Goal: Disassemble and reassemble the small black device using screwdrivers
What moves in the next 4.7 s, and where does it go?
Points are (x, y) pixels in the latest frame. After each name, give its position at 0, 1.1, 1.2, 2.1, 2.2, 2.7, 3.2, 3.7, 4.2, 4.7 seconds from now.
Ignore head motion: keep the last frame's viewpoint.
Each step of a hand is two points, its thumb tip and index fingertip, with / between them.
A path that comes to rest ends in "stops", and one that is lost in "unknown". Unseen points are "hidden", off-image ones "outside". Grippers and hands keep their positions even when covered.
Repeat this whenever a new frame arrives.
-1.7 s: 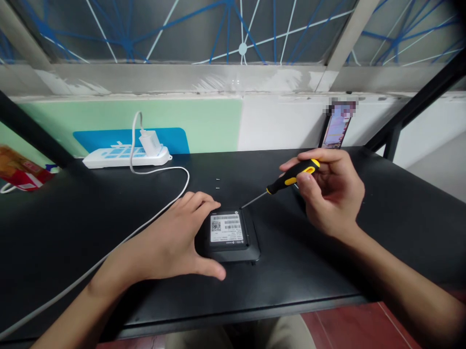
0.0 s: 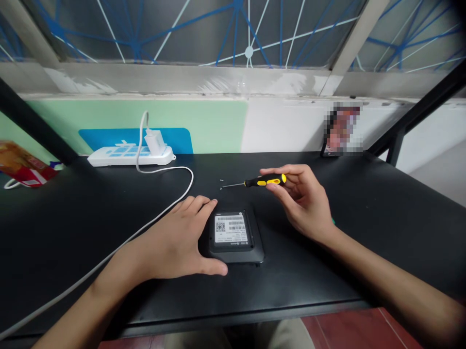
black and yellow screwdriver: (257, 181) (280, 184) (281, 184) (282, 186) (281, 187) (282, 188) (287, 189) (288, 178) (260, 177) (253, 182)
small black device with white label: (232, 234) (224, 219) (224, 219) (224, 219) (224, 219) (224, 219) (224, 219) (224, 220) (225, 220) (229, 220)
tiny screw: (221, 188) (242, 226) (242, 226) (242, 228) (243, 228) (242, 229) hidden hidden hidden hidden
left hand: (224, 267)/(219, 204) (218, 248)/(211, 197) (218, 248)/(211, 197) (218, 249)/(211, 197) (218, 249)/(211, 197) (218, 248)/(212, 197) (219, 248)/(213, 197) (219, 249)/(213, 196) (220, 248)/(214, 196) (224, 249)/(214, 195)
right hand: (269, 187)/(277, 176) (296, 168)/(291, 160) (295, 168)/(291, 160) (296, 169)/(293, 161) (295, 170)/(293, 162) (298, 174)/(294, 163) (304, 174)/(301, 163) (303, 164)/(305, 156) (271, 181)/(280, 174) (262, 188)/(271, 180)

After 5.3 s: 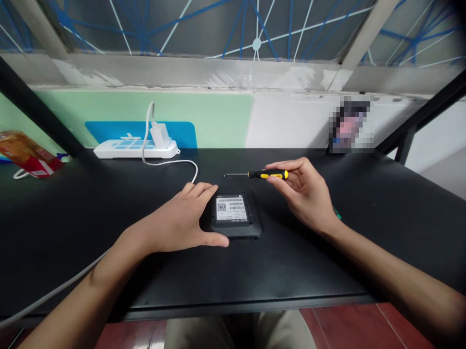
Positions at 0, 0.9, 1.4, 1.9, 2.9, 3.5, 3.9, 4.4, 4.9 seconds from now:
black and yellow screwdriver: (259, 174) (265, 184) (262, 188) (268, 184) (277, 183) (305, 166) (298, 166) (296, 169) (295, 166)
small black device with white label: (233, 213) (239, 214) (239, 215) (239, 214) (239, 218) (241, 219) (245, 224) stops
tiny screw: (224, 175) (220, 213) (219, 217) hidden hidden hidden hidden hidden hidden
left hand: (227, 241)/(218, 189) (234, 242)/(220, 186) (234, 242)/(222, 186) (234, 241)/(222, 186) (234, 246)/(229, 190) (235, 247)/(229, 191) (238, 253)/(232, 193) stops
right hand: (269, 179)/(279, 172) (283, 169)/(282, 164) (277, 176)/(278, 168) (285, 174)/(287, 164) (268, 183)/(269, 179) (314, 146)/(317, 123) (314, 147)/(318, 136) (312, 152)/(318, 136) (315, 149)/(315, 133)

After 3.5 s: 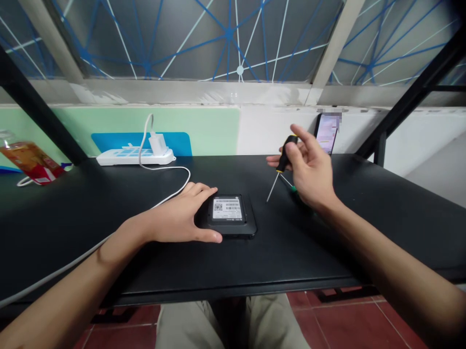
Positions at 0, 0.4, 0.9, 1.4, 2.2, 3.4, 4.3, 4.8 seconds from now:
black and yellow screwdriver: (282, 163) (276, 163) stops
right hand: (286, 144)/(289, 127) (285, 145)/(289, 137) (282, 147)/(288, 136) (286, 146)/(286, 135) (286, 150)/(286, 132) (287, 146)/(285, 130) (280, 149)/(282, 137) (273, 153)/(281, 135)

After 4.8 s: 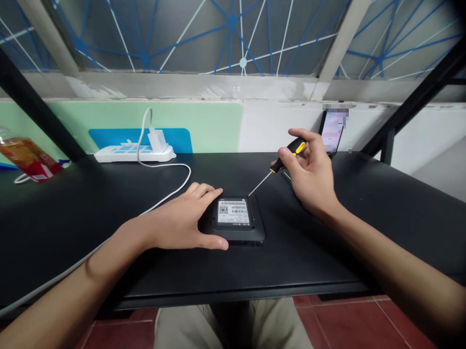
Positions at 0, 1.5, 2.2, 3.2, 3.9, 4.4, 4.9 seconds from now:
black and yellow screwdriver: (280, 163) (273, 172) stops
left hand: (228, 245)/(224, 191) (227, 234)/(218, 187) stops
right hand: (279, 150)/(288, 131) (283, 151)/(281, 134) (288, 148)/(280, 133) stops

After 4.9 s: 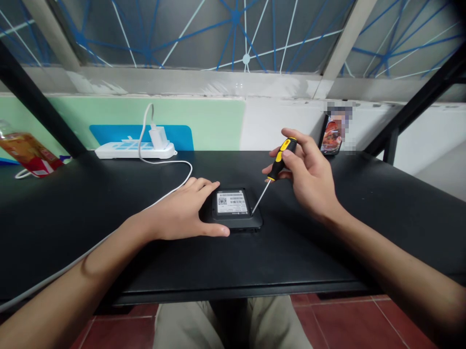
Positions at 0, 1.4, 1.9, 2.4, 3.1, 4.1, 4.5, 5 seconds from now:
black and yellow screwdriver: (276, 169) (254, 172) (256, 172) (258, 175) (256, 173) (258, 174) (258, 175) (262, 171)
left hand: (229, 232)/(219, 183) (238, 234)/(228, 186) (239, 234)/(228, 186) (238, 233)/(227, 185) stops
right hand: (281, 150)/(280, 131) (260, 162)/(270, 131) (273, 157)/(269, 136) (267, 159)/(265, 140) (272, 158)/(267, 135) (277, 153)/(266, 139) (268, 157)/(264, 141) (269, 152)/(274, 135)

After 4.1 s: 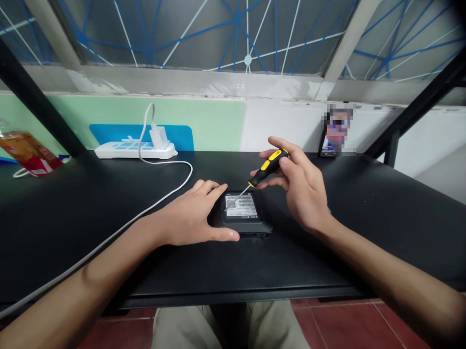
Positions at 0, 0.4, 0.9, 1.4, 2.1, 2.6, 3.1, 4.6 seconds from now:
black and yellow screwdriver: (260, 175) (260, 176) (263, 172) (286, 160) stops
left hand: (238, 235)/(227, 186) (238, 235)/(226, 186) (235, 234)/(226, 186) (232, 233)/(224, 185) (234, 242)/(229, 189) stops
right hand: (279, 155)/(268, 140) (270, 158)/(266, 142) (271, 154)/(276, 137) (291, 143)/(296, 132) (291, 143)/(298, 130) (286, 147)/(295, 124) (295, 142)/(297, 126) (286, 145)/(296, 127)

